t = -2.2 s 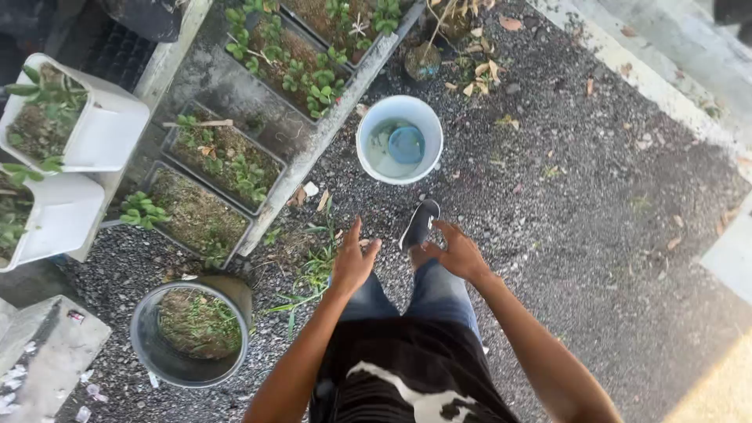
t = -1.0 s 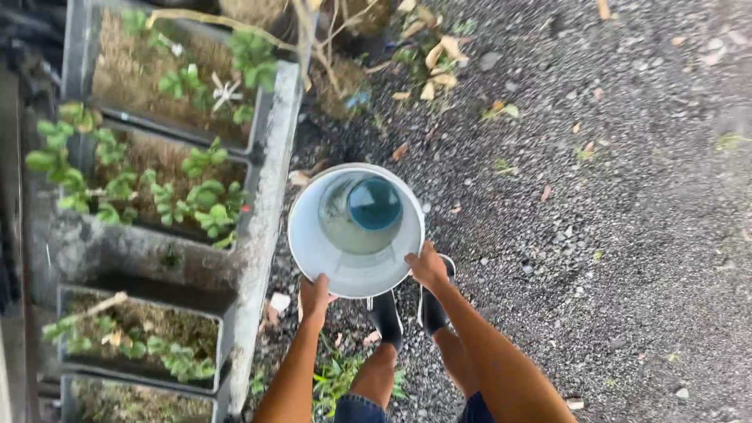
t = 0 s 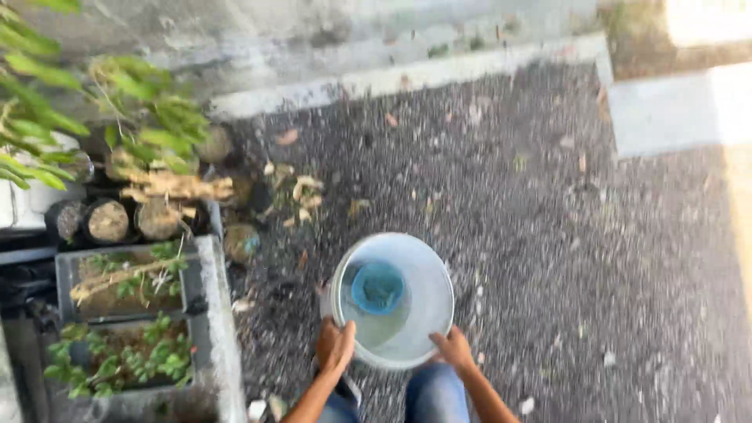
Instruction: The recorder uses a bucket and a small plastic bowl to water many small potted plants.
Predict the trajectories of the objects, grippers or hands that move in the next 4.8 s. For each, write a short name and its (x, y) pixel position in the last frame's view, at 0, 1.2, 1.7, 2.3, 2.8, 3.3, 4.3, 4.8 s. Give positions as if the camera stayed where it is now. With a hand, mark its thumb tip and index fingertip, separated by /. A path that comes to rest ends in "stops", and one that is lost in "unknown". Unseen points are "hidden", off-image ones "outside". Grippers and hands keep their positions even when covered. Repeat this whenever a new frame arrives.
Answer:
white plastic bucket: (392, 300) (394, 56) (369, 44) (358, 38) (363, 48) (361, 51) (367, 53) (367, 53)
small blue plastic bowl: (378, 288) (378, 288) (378, 288) (378, 288) (364, 67) (371, 86) outside outside
left hand: (350, 324)/(337, 323) (375, 79)/(364, 86) (362, 75)/(356, 80) (347, 72)/(343, 79) (349, 75)/(341, 86) (345, 73)/(339, 85) (348, 55)/(344, 76) outside
right hand: (433, 333)/(433, 332) (445, 67)/(444, 67) (415, 34)/(414, 31) (394, 15)/(395, 9) (354, 64)/(340, 63) (359, 72)/(356, 74) outside outside

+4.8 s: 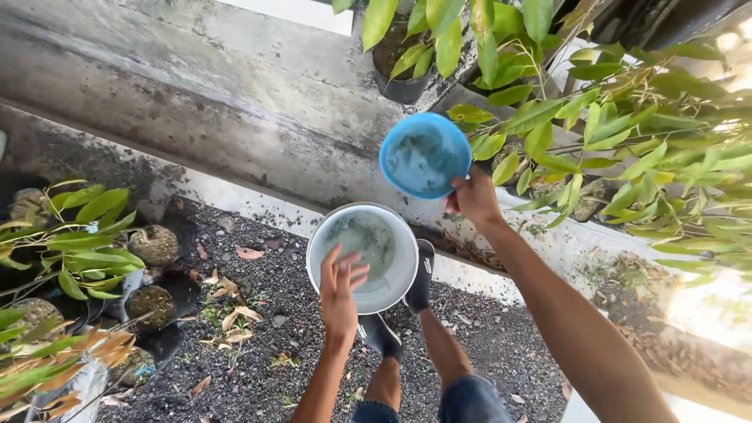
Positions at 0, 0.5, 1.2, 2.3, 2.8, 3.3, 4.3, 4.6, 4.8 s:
small blue plastic bowl: (425, 156) (447, 78) (449, 72) (434, 84) (447, 87) (410, 213) (489, 142) (487, 138) (488, 157)
left hand: (341, 262)/(339, 245) (381, 152)/(373, 140) (380, 142)/(370, 134) (393, 173)/(381, 158) (360, 249)/(351, 231) (357, 280)/(349, 263) (426, 223)/(421, 204) (431, 218)/(428, 198) (415, 220)/(409, 201)
right hand: (455, 180)/(451, 183) (465, 101)/(457, 107) (473, 79)/(463, 91) (449, 99)/(450, 105) (458, 109)/(454, 115) (431, 236)/(428, 229) (494, 154)/(498, 149) (498, 145)/(504, 135) (502, 159)/(512, 146)

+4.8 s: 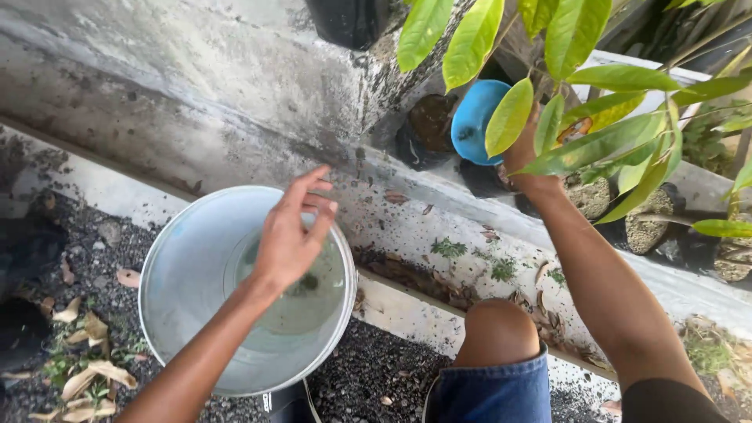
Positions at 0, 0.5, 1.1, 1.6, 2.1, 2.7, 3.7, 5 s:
small blue plastic bowl: (485, 122) (376, 214) (245, 239) (262, 294) (249, 236) (533, 220) (572, 193) (636, 207)
left hand: (331, 206)/(323, 167) (217, 231)/(208, 201) (147, 281)/(133, 254) (161, 271)/(146, 242) (194, 210)/(183, 176) (514, 214)/(523, 182) (558, 66)/(575, 90) (616, 95)/(654, 106)
right hand: (508, 124)/(525, 100) (422, 216)/(417, 214) (250, 246)/(234, 224) (275, 261)/(288, 267) (301, 214)/(302, 222) (584, 238)/(568, 235) (597, 211)/(585, 215) (662, 234)/(652, 232)

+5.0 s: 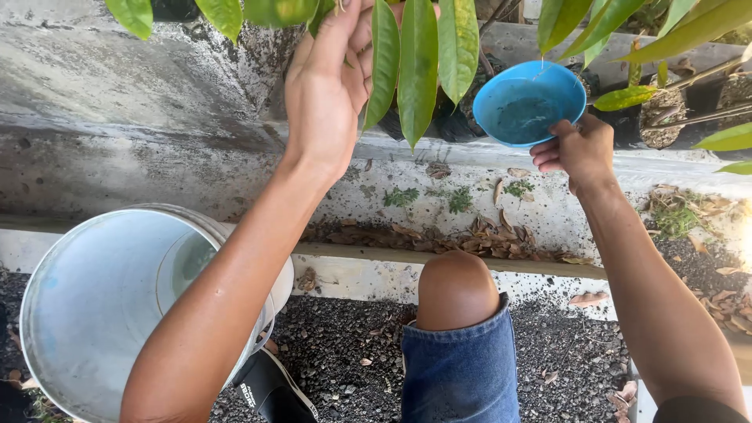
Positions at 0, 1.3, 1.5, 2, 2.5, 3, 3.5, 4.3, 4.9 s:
white plastic bucket: (153, 313) (153, 313) (153, 313) (153, 313) (153, 313) (153, 298) (184, 294) (247, 329) (472, 349)
small blue plastic bowl: (529, 103) (545, 70) (551, 64) (417, 167) (80, 290) (169, 257) (169, 323) (322, 333) (713, 357)
left hand: outside (414, 151)/(413, 138) (400, 158)/(401, 145) (293, 215)/(297, 193) outside (51, 367)/(11, 358) (100, 382)/(107, 378) outside outside
right hand: (558, 125)/(551, 126) (579, 81)/(620, 32) (588, 78)/(620, 26) (463, 167)/(453, 158) (130, 247)/(99, 219) (191, 268)/(154, 244) (193, 295)/(194, 289) (393, 368)/(388, 335) outside

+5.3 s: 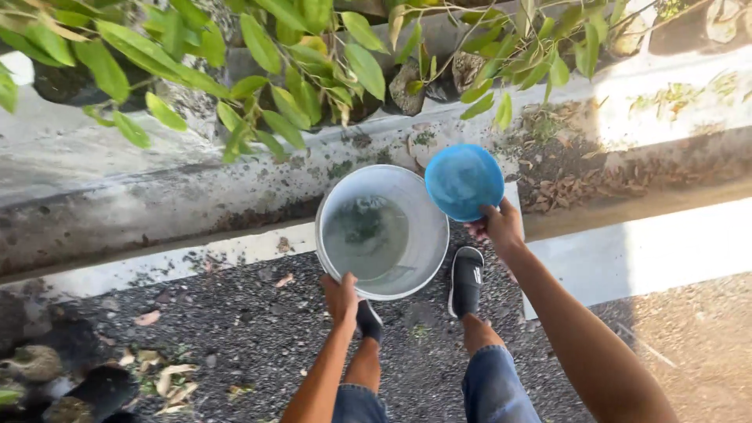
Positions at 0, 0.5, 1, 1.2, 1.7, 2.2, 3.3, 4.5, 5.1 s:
white plastic bucket: (383, 231) (397, 242) (373, 252) (379, 248) stops
small blue plastic bowl: (464, 182) (459, 121) (443, 105) (445, 98) (442, 92) (445, 88) (444, 109) (375, 84) (327, 134)
left hand: (352, 275)/(339, 273) (358, 267)/(352, 264) (331, 273)/(319, 268) (336, 234)/(316, 233) (423, 142)/(405, 124) (417, 149)/(405, 131) (418, 149)/(407, 133) (388, 152)/(378, 142) (338, 162)/(334, 156)
right hand: (483, 204)/(479, 199) (480, 134)/(476, 130) (461, 117)/(457, 115) (462, 110)/(457, 110) (457, 99)/(453, 103) (463, 92)/(456, 98) (461, 115)/(460, 115) (391, 86)/(394, 101) (347, 124)/(346, 129)

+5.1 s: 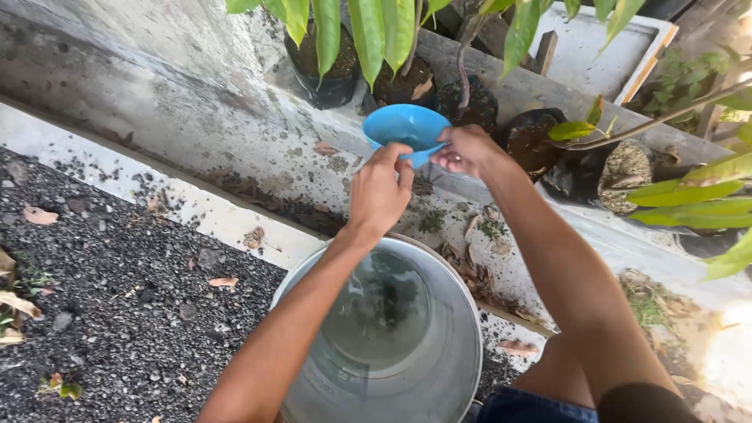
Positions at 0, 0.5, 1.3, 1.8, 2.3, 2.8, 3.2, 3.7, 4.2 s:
small blue plastic bowl: (407, 133) (386, 98) (381, 329) (388, 274) (376, 314) (368, 332) (554, 296) (673, 288) (705, 206)
left hand: (407, 163)/(405, 150) (401, 158)/(404, 155) (364, 192)/(367, 191) (371, 194)/(373, 191) (384, 195)/(386, 186) (417, 178)/(419, 174) (530, 198)/(535, 194) (611, 249)/(606, 236) (604, 247)/(600, 234)
right hand: (442, 137)/(436, 143) (415, 116)/(406, 128) (401, 305)/(392, 282) (369, 282)/(370, 266) (381, 289)/(381, 287) (417, 296)/(406, 287) (634, 301)/(602, 297) (720, 323)/(698, 322) (738, 232)/(708, 238)

